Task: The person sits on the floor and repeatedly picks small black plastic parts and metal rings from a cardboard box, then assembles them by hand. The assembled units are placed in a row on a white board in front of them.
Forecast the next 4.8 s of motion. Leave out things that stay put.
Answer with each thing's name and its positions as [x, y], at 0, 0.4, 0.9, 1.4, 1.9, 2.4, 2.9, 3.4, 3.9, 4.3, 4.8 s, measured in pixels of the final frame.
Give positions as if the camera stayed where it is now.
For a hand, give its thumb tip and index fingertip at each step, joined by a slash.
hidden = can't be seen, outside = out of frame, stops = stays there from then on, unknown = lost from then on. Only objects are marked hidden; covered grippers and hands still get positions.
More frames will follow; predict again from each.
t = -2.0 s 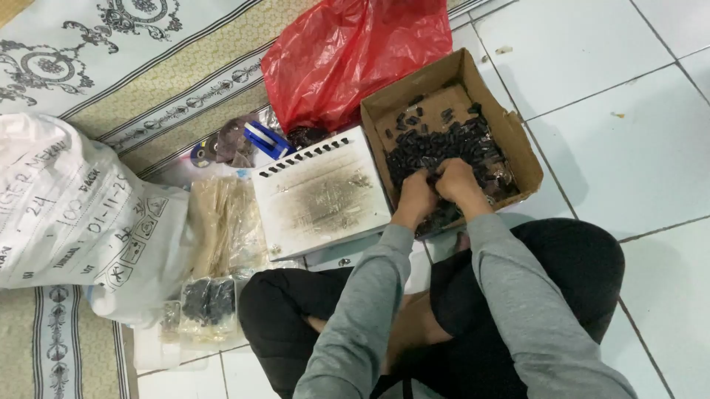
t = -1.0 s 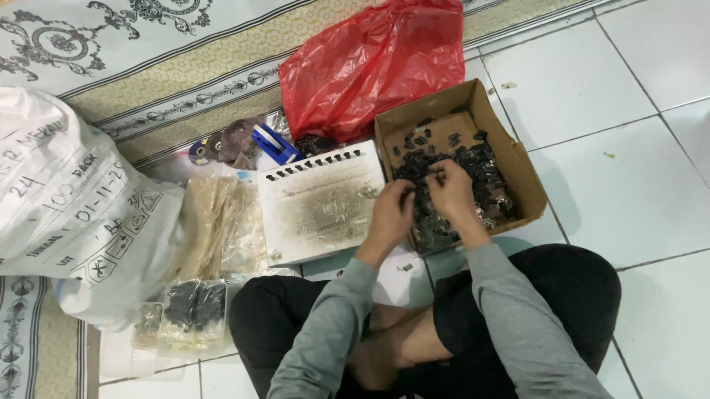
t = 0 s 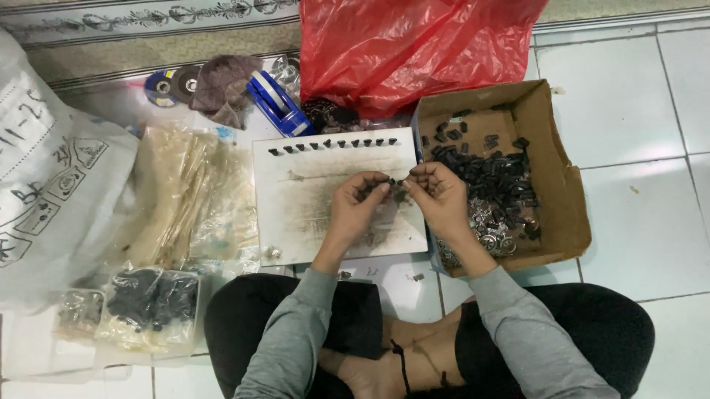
small black plastic clip: [394, 182] [396, 184] [397, 188] [395, 178] [394, 160] stops
left hand: [385, 185]/[386, 176] [390, 188]/[392, 181] [395, 191]/[397, 184] [389, 183]/[391, 174] [397, 195]/[387, 163] [396, 198]/[385, 165] [395, 197]/[394, 186] [396, 203]/[394, 199] [402, 207]/[400, 200] [462, 234]/[466, 228] [454, 212]/[450, 217]
right hand: [405, 182]/[411, 172] [404, 186]/[409, 176] [401, 189]/[407, 182] [408, 177]/[404, 172] [401, 161]/[398, 158] [397, 166]/[393, 155] [397, 166]/[398, 142] [403, 183]/[404, 151] [421, 245]/[416, 212] [501, 242]/[497, 227] [482, 239]/[481, 226]

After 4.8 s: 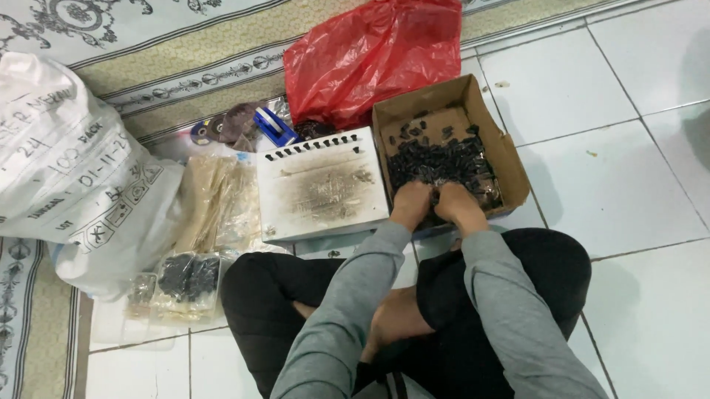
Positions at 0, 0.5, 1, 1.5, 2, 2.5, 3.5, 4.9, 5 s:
left hand: [424, 193]/[423, 199] [427, 184]/[430, 179] [429, 194]/[432, 194] [428, 198]/[431, 201] [426, 185]/[428, 189] [316, 192]/[320, 186] [330, 182]/[334, 178] stops
right hand: [440, 207]/[444, 199] [440, 191]/[444, 189] [439, 190]/[444, 188] [444, 197]/[450, 191] [447, 186]/[448, 179] [352, 187]/[353, 174] stops

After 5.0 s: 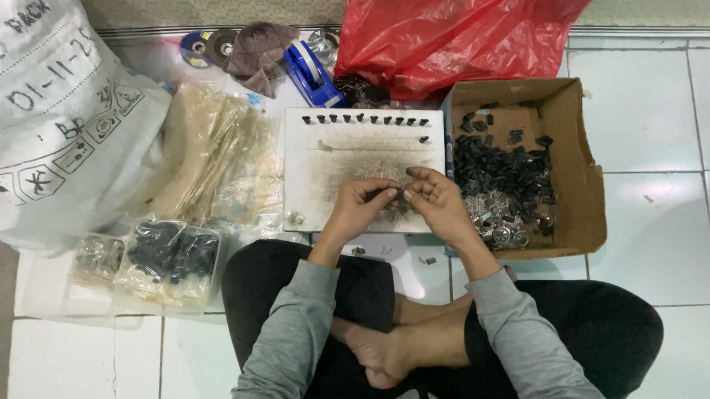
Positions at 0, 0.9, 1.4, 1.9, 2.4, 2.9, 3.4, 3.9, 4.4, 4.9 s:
small black plastic clip: [399, 193] [418, 169] [407, 140] [407, 137] [415, 145] stops
left hand: [396, 190]/[399, 183] [403, 186]/[401, 167] [400, 187]/[388, 148] [402, 187]/[387, 152] [408, 190]/[404, 165] [462, 221]/[465, 220] [460, 205]/[456, 213] [467, 212]/[467, 216] [474, 215]/[477, 206] [471, 213]/[468, 217]
right hand: [405, 194]/[408, 170] [423, 174]/[428, 151] [411, 145]/[399, 121] [412, 144]/[400, 119] [442, 154]/[439, 139] [491, 226]/[486, 219] [496, 231]/[483, 220] [490, 219]/[483, 201] [489, 211]/[485, 200] [486, 211]/[480, 200]

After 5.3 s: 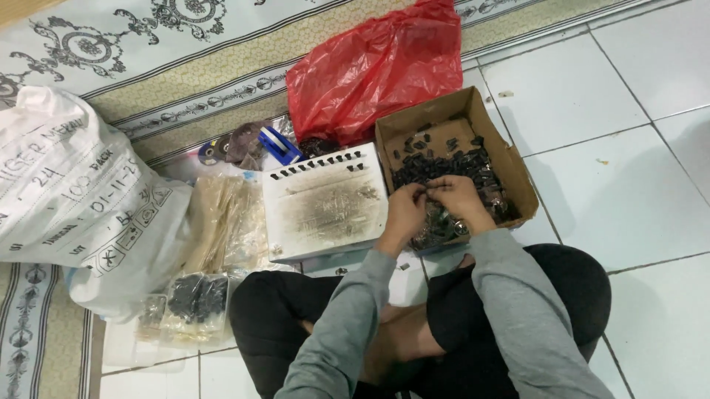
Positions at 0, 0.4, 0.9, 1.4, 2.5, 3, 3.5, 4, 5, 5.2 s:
small black plastic clip: [427, 188] [377, 208] [367, 202] [364, 203] [366, 200] [358, 194] [344, 167] stops
left hand: [422, 194]/[424, 189] [371, 212]/[373, 205] [347, 207]/[348, 198] [356, 206]/[356, 199] [360, 202]/[361, 195] [349, 198]/[350, 189] [338, 195]/[327, 175] [345, 200]/[333, 175] [395, 217]/[398, 210] [442, 214]/[444, 203]
right hand: [428, 192]/[430, 185] [378, 211]/[378, 206] [369, 201]/[368, 203] [368, 201]/[367, 202] [368, 199]/[367, 201] [363, 196]/[365, 193] [346, 169]/[344, 165] [352, 170]/[349, 166] [480, 181]/[485, 174] [488, 194]/[491, 187]

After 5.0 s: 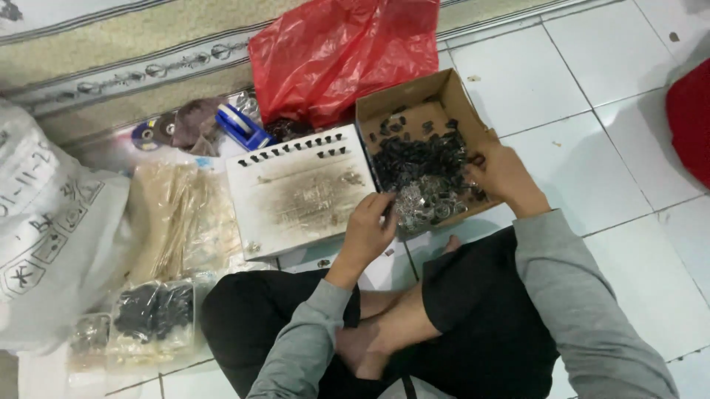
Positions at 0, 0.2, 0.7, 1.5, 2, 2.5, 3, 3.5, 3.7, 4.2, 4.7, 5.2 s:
small black plastic clip: hidden hidden hidden hidden hidden [417, 171] [343, 196] [345, 197] [345, 197] [346, 198] [352, 197] [352, 194]
left hand: [395, 206]/[398, 199] [433, 200]/[433, 189] [448, 171]/[449, 169] [458, 164]/[454, 161] [449, 175]/[450, 173] [363, 199]/[365, 193] [334, 202]/[334, 193] [334, 196]/[336, 189] [336, 197]/[337, 190] [334, 197]/[335, 190] [341, 199]/[342, 191] [341, 194]/[341, 187]
right hand: [468, 166]/[470, 159] [466, 179]/[467, 171] [474, 174]/[467, 171] [463, 161]/[459, 166] [474, 161]/[472, 171] [424, 174]/[420, 174] [349, 194]/[346, 195] [348, 195]/[345, 196] [347, 193]/[345, 194] [344, 197]/[342, 198] [350, 195]/[350, 196] [350, 195]/[348, 191]

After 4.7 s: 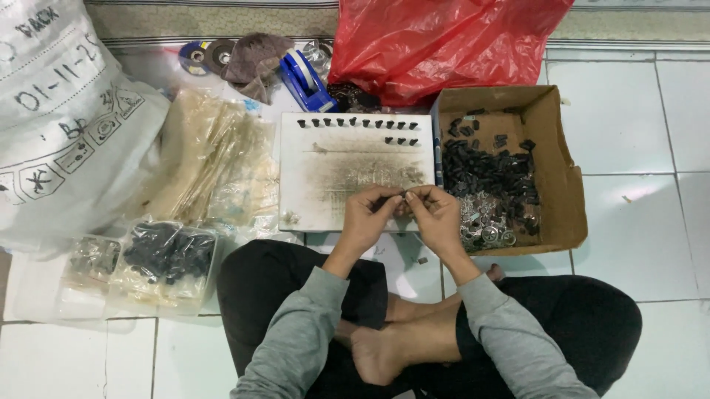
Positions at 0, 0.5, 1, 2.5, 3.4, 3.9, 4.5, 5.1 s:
small black plastic clip: [404, 194] [404, 190] [398, 155] [373, 140] stops
left hand: [398, 196]/[402, 188] [399, 191]/[401, 183] [382, 182]/[372, 158] [398, 193]/[401, 176] [477, 191]/[477, 191] [486, 197]/[487, 189] [491, 207]/[492, 201] [497, 206]/[497, 205]
right hand: [407, 193]/[406, 194] [407, 194]/[406, 189] [399, 158]/[396, 151] [480, 166]/[483, 159] [499, 205]/[494, 190] [493, 197]/[492, 188] [489, 201]/[488, 196] [509, 197]/[505, 195]

